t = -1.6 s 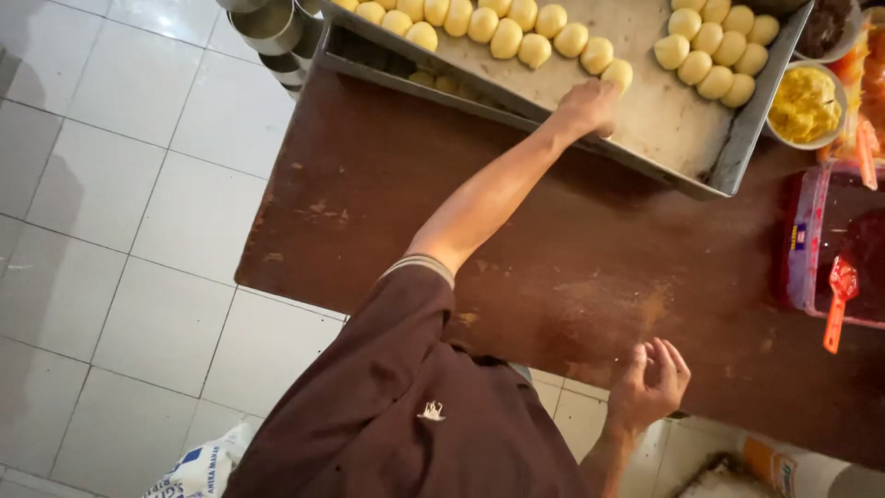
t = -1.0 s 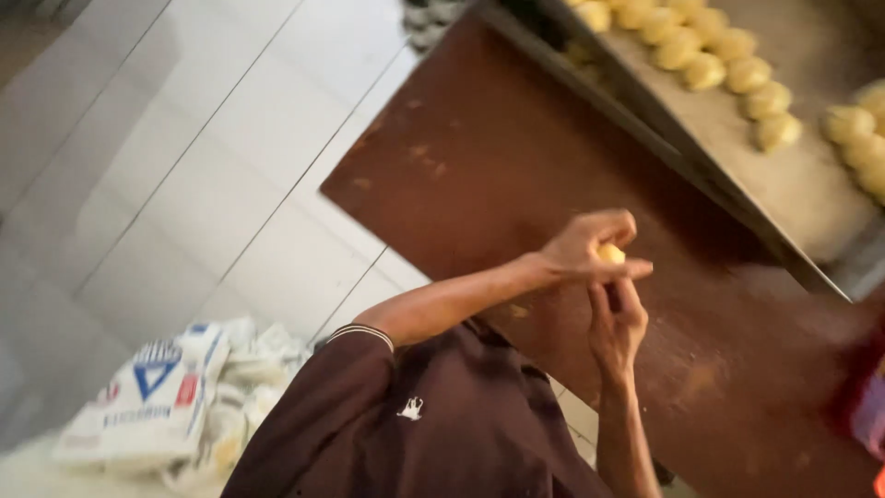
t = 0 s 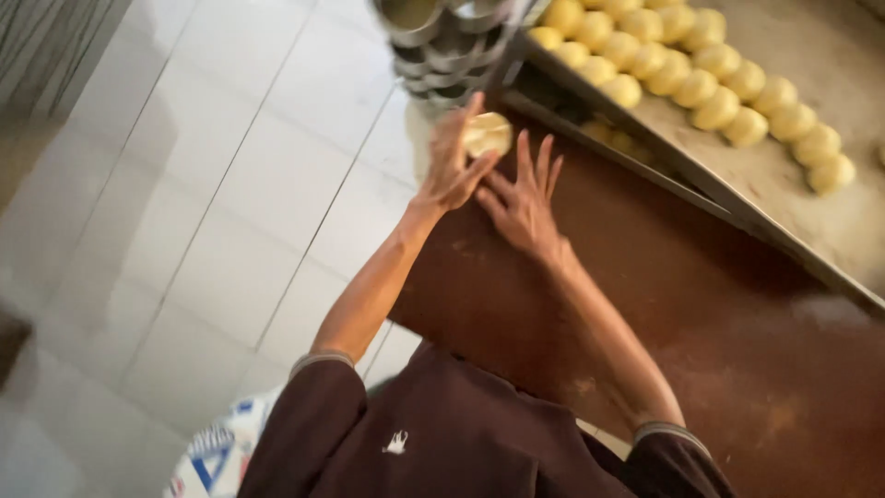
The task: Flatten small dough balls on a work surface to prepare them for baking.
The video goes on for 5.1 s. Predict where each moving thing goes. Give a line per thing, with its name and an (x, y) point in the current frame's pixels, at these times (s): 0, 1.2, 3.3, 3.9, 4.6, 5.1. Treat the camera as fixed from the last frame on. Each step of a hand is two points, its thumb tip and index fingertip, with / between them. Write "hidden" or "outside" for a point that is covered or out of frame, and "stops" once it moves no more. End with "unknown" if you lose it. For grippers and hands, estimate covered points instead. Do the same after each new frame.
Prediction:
yellow dough ball: (487, 136) (467, 111) stops
yellow dough ball: (816, 145) (816, 145) hidden (569, 260) (441, 200) (422, 170)
left hand: (498, 154)/(479, 97) (826, 255)/(754, 254) (807, 109)/(829, 94) (588, 238)/(581, 237) (471, 260)/(433, 183) (712, 97)/(720, 72)
right hand: (479, 193)/(481, 162) (703, 344)/(722, 326) (781, 426)/(808, 418) (559, 270)/(580, 245) (437, 254)/(441, 215) (663, 317)/(680, 296)

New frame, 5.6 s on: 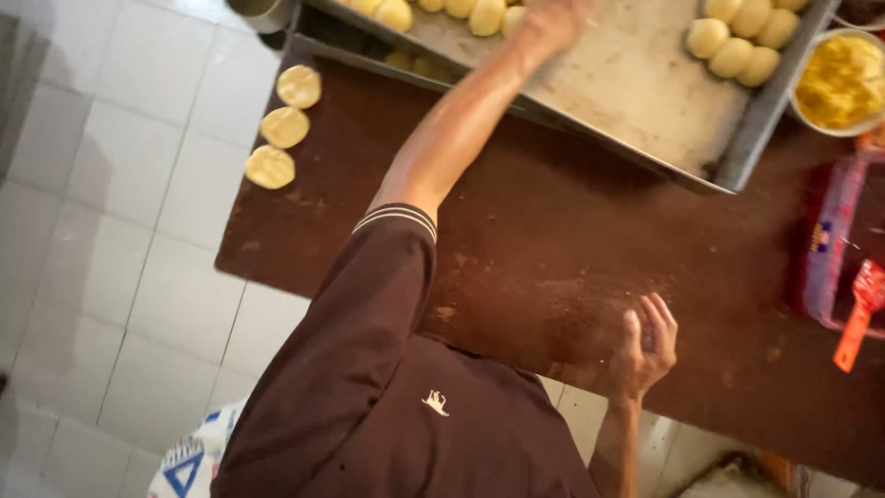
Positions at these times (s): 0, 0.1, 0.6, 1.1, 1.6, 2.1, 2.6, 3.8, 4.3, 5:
yellow dough ball: (521, 147) (512, 165) (468, 255) (317, 300) (294, 251) (268, 249) stops
yellow dough ball: hidden hidden hidden hidden hidden hidden hidden (273, 328) (259, 304) (193, 282)
left hand: (593, 15)/(585, 1) (608, 37)/(626, 19) (480, 237)/(490, 219) (300, 311)/(276, 252) (337, 298)/(288, 243) (460, 131)/(441, 78) (528, 32)/(532, 9) (308, 330)/(310, 289) (326, 353)/(267, 297) (323, 244)/(294, 225)
right hand: (633, 315)/(646, 299) (624, 306)/(636, 289) (468, 260)/(475, 241) (337, 310)/(330, 282) (317, 298)/(299, 271) (473, 312)/(479, 290) (586, 324)/(596, 307) (316, 334)/(301, 324) (306, 350)/(280, 314) (380, 297)/(382, 267)

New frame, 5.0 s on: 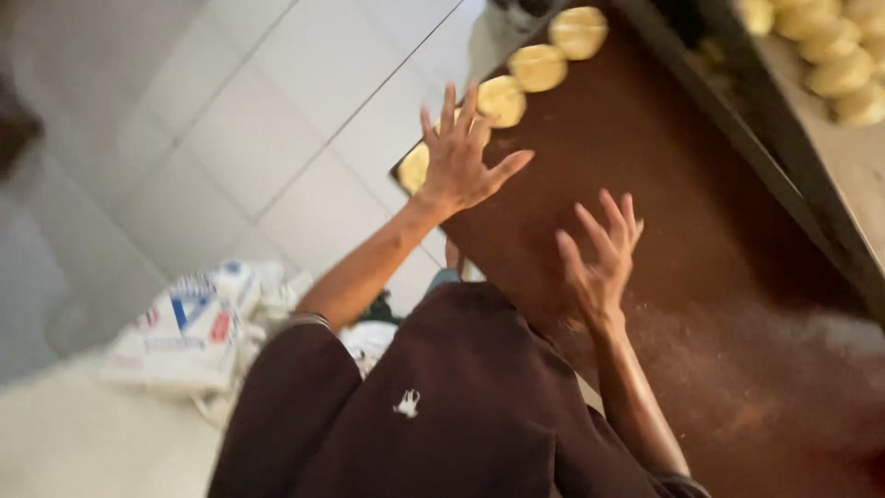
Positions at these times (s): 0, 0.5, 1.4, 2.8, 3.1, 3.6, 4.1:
yellow dough ball: hidden hidden (581, 168) (585, 10) stops
yellow dough ball: hidden hidden hidden outside (758, 182) (569, 167) (565, 90)
left hand: (526, 160)/(495, 127) (837, 63)/(828, 68) (607, 140)/(580, 161) outside (738, 200)/(756, 158) (606, 158)/(566, 172) (571, 153)/(553, 77)
right hand: (559, 237)/(576, 210) (688, 322)/(709, 309) (562, 172)/(580, 152) (706, 296)/(726, 285) (691, 240)/(765, 221) (561, 193)/(570, 176) (535, 157)/(543, 108)

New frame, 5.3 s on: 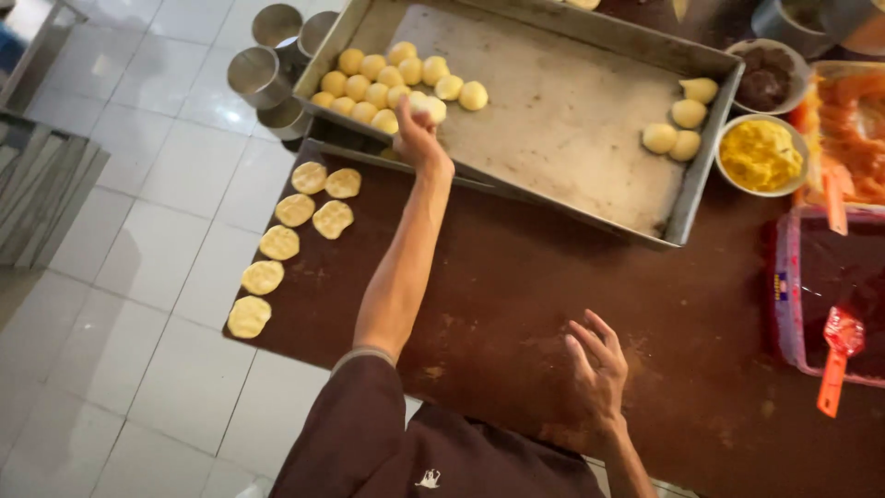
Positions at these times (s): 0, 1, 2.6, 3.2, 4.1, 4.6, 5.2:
yellow dough ball: (427, 109) (341, 298) (316, 255) stops
yellow dough ball: hidden hidden (518, 99) (393, 305) (326, 308) (292, 290) (292, 290)
left hand: (397, 102)/(416, 108) (299, 303)/(313, 271) (512, 97)/(524, 91) (398, 292)/(398, 286) (354, 350)/(304, 309) (347, 299)/(314, 272) (707, 140)/(699, 147)
right hand: (569, 343)/(572, 326) (345, 310)/(342, 292) (556, 349)/(560, 333) (409, 319)/(402, 304) (348, 355)/(319, 327) (388, 373)/(383, 351) (593, 366)/(607, 349)

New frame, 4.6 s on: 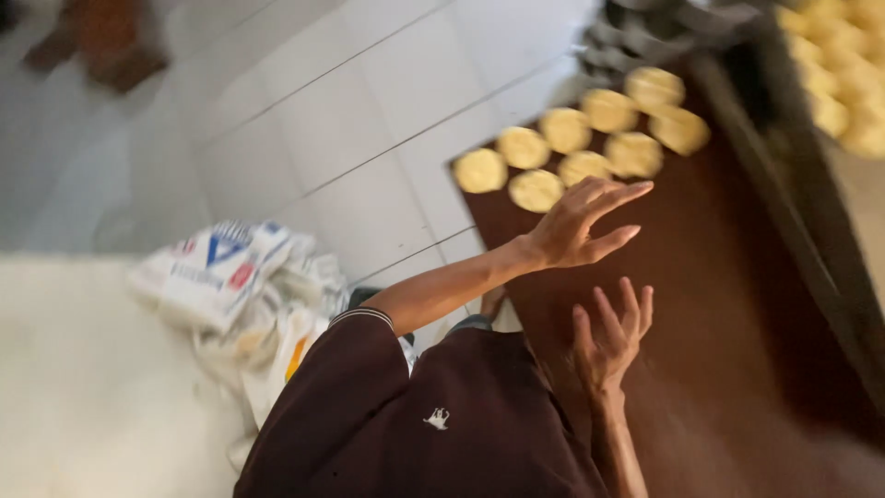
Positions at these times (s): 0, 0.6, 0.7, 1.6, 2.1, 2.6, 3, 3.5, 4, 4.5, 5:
yellow dough ball: (679, 130) (679, 130) (679, 130) (679, 130) (679, 130) (679, 130) (679, 130) (679, 130) (679, 130) (679, 130) (707, 133)
yellow dough ball: (633, 155) (633, 155) (633, 155) (633, 155) (633, 155) (633, 155) (633, 155) (633, 155) (710, 163) (685, 153) (657, 125)
yellow dough ball: (585, 170) (585, 170) (585, 170) (585, 170) (585, 170) (585, 170) (585, 170) (610, 183) (619, 179) (629, 171) (615, 155)
yellow dough ball: (535, 190) (535, 190) (535, 190) (535, 190) (535, 190) (566, 199) (563, 202) hidden hidden hidden (565, 162)
yellow dough ball: hidden outside outside (721, 328) (533, 214) (524, 198) (518, 186) stops
left hand: (638, 233)/(649, 189) outside outside (748, 317)/(716, 320) (502, 288)/(505, 208) (573, 210)/(580, 190) (556, 208)/(572, 192) (611, 193)/(623, 169) (639, 191)/(652, 152) (635, 200)/(638, 170) (666, 215)/(683, 178)
right hand: (576, 308)/(595, 291) (766, 476)/(795, 478) (773, 488)/(804, 490) (695, 334)/(727, 325) (511, 258)/(525, 225) (553, 236)/(570, 214) (578, 228)/(574, 207) (603, 196)/(620, 177) (656, 189)/(665, 176) (683, 161)/(685, 153) (725, 140)/(725, 134)

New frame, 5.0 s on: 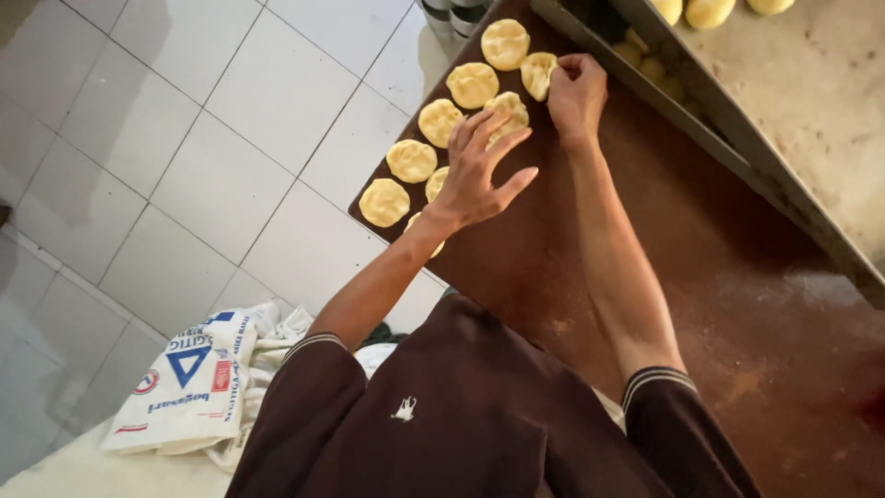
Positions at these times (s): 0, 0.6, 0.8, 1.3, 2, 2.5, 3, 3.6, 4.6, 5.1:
yellow dough ball: (541, 75) (517, 52) stops
yellow dough ball: (467, 133) (450, 123) stops
yellow dough ball: hidden hidden hidden (656, 185) (448, 244) (442, 240) stops
yellow dough ball: hidden hidden hidden hidden hidden hidden hidden (697, 73) (452, 188) (478, 201)
left hand: (532, 171)/(529, 132) outside outside (657, 184)/(667, 180) (435, 291)/(414, 213) (446, 212)/(425, 193) outside (721, 4)/(715, 24) (476, 248)/(444, 175) (666, 25)/outside
right hand: (561, 73)/(560, 66) (691, 261)/(713, 230) (751, 321)/(780, 305) (642, 254)/(680, 222) (460, 270)/(457, 248) (460, 298)/(454, 266) (633, 288)/(650, 266) (653, 263)/(671, 241) (444, 236)/(438, 199) (559, 261)/(575, 234)

